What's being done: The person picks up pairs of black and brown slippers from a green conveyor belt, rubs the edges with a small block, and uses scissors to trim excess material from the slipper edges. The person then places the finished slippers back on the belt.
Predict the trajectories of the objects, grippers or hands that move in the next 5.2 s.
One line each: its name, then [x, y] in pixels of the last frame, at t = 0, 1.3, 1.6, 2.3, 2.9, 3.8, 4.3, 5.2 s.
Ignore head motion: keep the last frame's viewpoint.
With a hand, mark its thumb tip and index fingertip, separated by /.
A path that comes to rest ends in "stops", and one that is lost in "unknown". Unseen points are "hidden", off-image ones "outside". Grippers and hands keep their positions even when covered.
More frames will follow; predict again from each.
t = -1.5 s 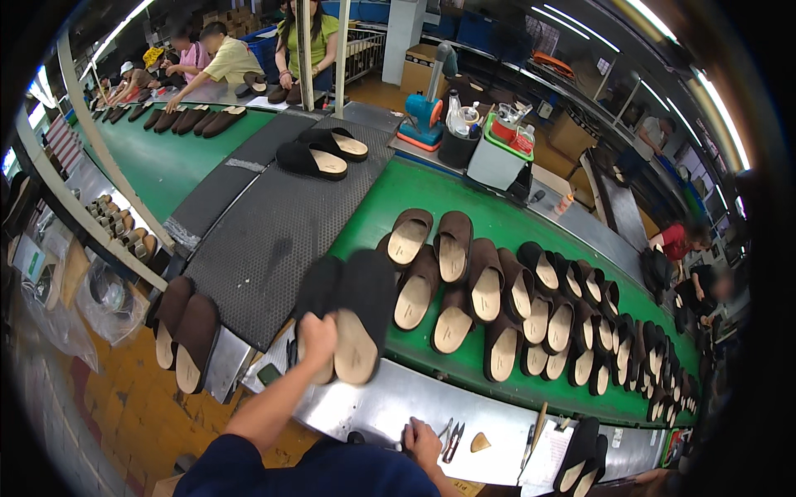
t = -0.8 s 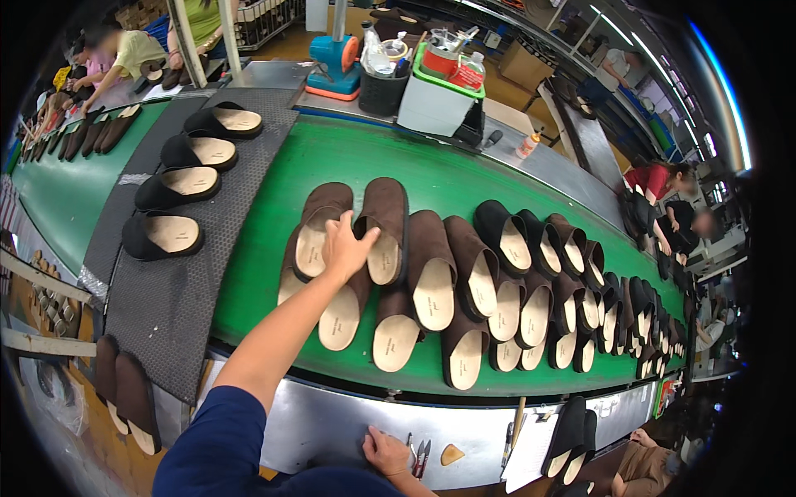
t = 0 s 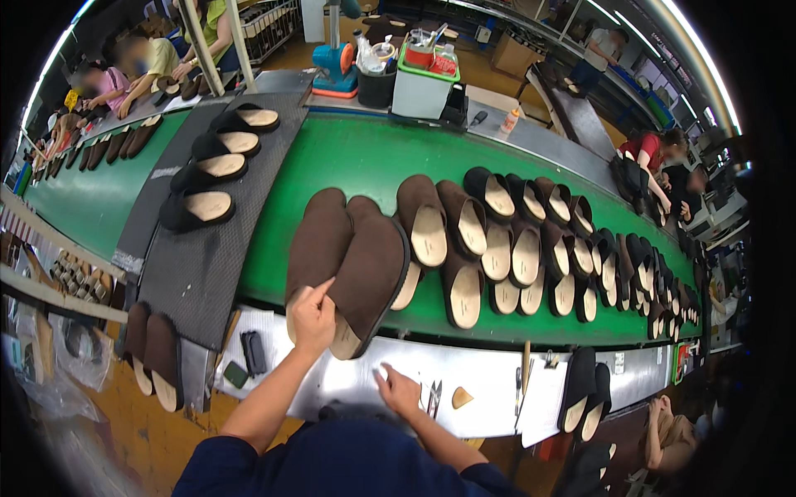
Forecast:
brown slipper: [316, 261] [320, 367] [320, 367] [320, 367] [326, 361] [312, 387] [308, 398] [311, 403]
brown slipper: [369, 283] [364, 374] [364, 374] [364, 374] [375, 365] [400, 377] [395, 391] [405, 393]
left hand: [327, 296]/[332, 280] [210, 465]/[182, 404] unknown
right hand: [378, 377]/[384, 367] [467, 395]/[480, 345] unknown

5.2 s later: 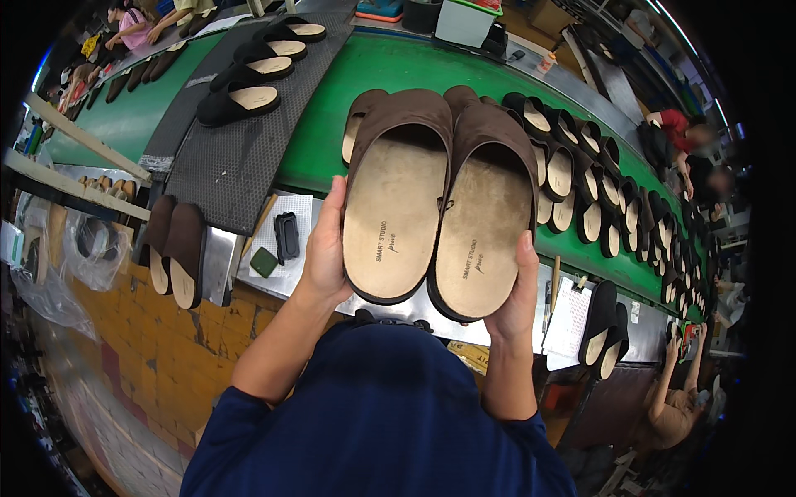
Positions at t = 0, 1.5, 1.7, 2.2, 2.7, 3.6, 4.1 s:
brown slipper: [397, 196] [348, 204] [359, 202] [365, 209] [368, 213] [364, 208] [372, 210]
brown slipper: [484, 211] [423, 263] [423, 263] [423, 263] [423, 263] [423, 263] [431, 265]
left hand: [339, 182]/[386, 171] [290, 226]/[321, 217] [296, 224]/[330, 214] [308, 230]/[339, 222] [313, 238]/[344, 226] [315, 228]/[360, 207] [324, 223]/[341, 200]
right hand: [529, 231]/[490, 207] [555, 345]/[562, 343] [556, 335]/[563, 333] [557, 334]/[562, 331] [560, 332]/[564, 331] [408, 300]/[415, 286] [434, 282]/[449, 259]

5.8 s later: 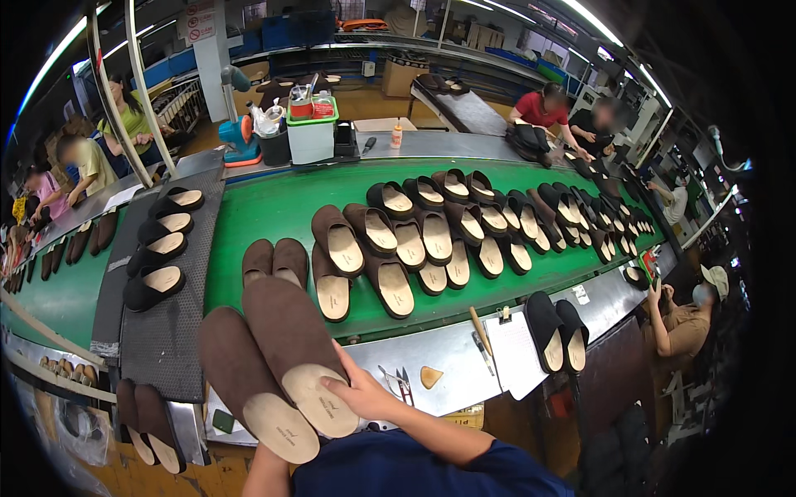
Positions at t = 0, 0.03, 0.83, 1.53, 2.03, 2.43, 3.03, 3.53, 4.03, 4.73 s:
brown slipper: [252, 386] [254, 386] [406, 237] [450, 136] stops
brown slipper: [298, 355] [301, 358] [443, 218] [467, 149] stops
brown slipper: [257, 263] [257, 263] [257, 263] [249, 269] [275, 285] [279, 330] [261, 336] [272, 352] [299, 352] [290, 347]
brown slipper: [290, 262] [290, 262] [290, 262] [285, 274] [347, 275] [358, 306] [349, 309] [344, 329] [376, 323] [374, 320]
left hand: [255, 380]/[281, 365] [257, 379]/[283, 365] [282, 319]/[275, 319] [259, 292]/[256, 296] [279, 318]/[254, 293] [267, 350]/[287, 339] [240, 361]/[254, 335] [231, 354]/[272, 338] [257, 345]/[287, 328] [244, 344]/[285, 327]
right hand: [326, 381]/[334, 341] [325, 382]/[335, 343] [433, 213]/[436, 214] [337, 320]/[343, 298] [352, 310]/[354, 296] [377, 326]/[356, 326] [371, 339]/[356, 318] [380, 316]/[344, 320] [402, 318]/[366, 318] [410, 315]/[365, 314]

